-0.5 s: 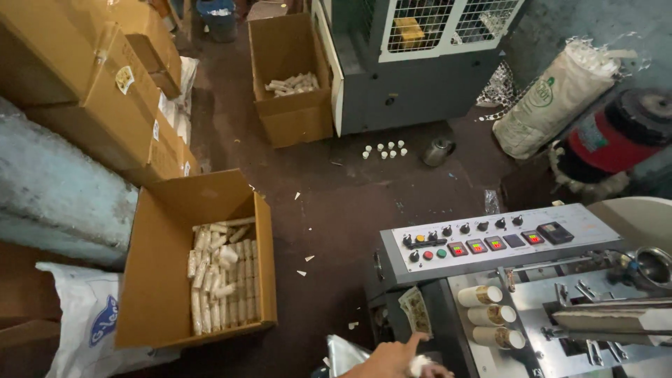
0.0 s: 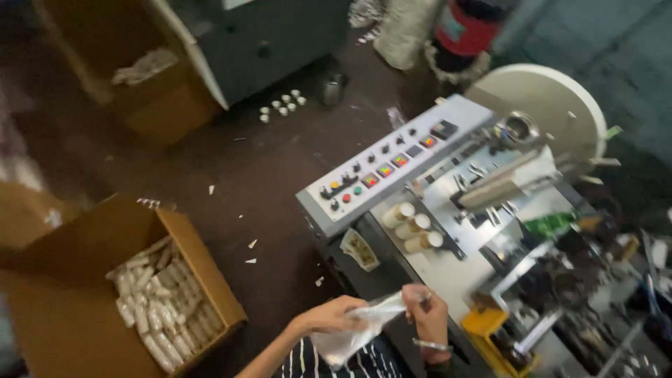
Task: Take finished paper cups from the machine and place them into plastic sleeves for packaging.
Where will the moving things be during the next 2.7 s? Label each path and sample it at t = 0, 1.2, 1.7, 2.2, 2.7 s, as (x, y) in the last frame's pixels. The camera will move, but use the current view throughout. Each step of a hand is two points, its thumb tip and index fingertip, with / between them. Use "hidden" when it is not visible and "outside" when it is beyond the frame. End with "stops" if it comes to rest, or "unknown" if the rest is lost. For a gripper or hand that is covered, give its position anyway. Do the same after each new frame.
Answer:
bunch of clear plastic sleeves: (352, 331) (380, 318) (393, 313) (372, 284) (381, 280)
single clear plastic sleeve: hidden hidden (412, 331) (421, 321) (388, 323)
left hand: (363, 329)/(371, 314) (383, 331)/(391, 334) (403, 343)/(400, 335) (384, 297)/(389, 308) (391, 300)/(399, 295)
right hand: (407, 293)/(406, 290) (402, 310)/(399, 301) (425, 318)/(421, 315) (443, 324)/(446, 317) (421, 308)/(412, 305)

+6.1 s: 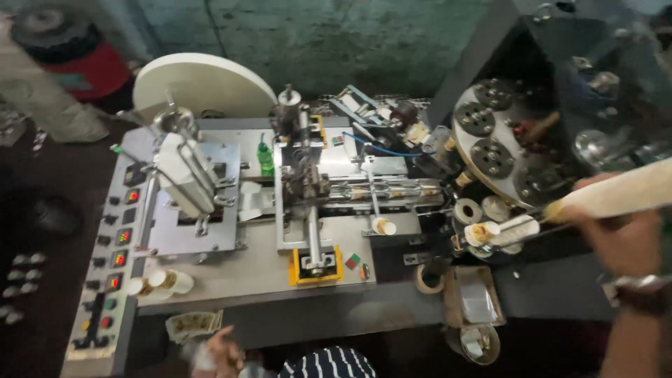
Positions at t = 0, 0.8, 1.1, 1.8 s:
bunch of clear plastic sleeves: (205, 359) outside outside outside
long stack of paper cups: (614, 193) (202, 338) (162, 357) outside
left hand: (223, 342)/(230, 331) outside/(143, 374) outside/(158, 368) outside/(131, 351)
right hand: (561, 213)/(578, 198) (237, 309)/(253, 267) (182, 291)/(187, 277) (185, 281)/(201, 261)

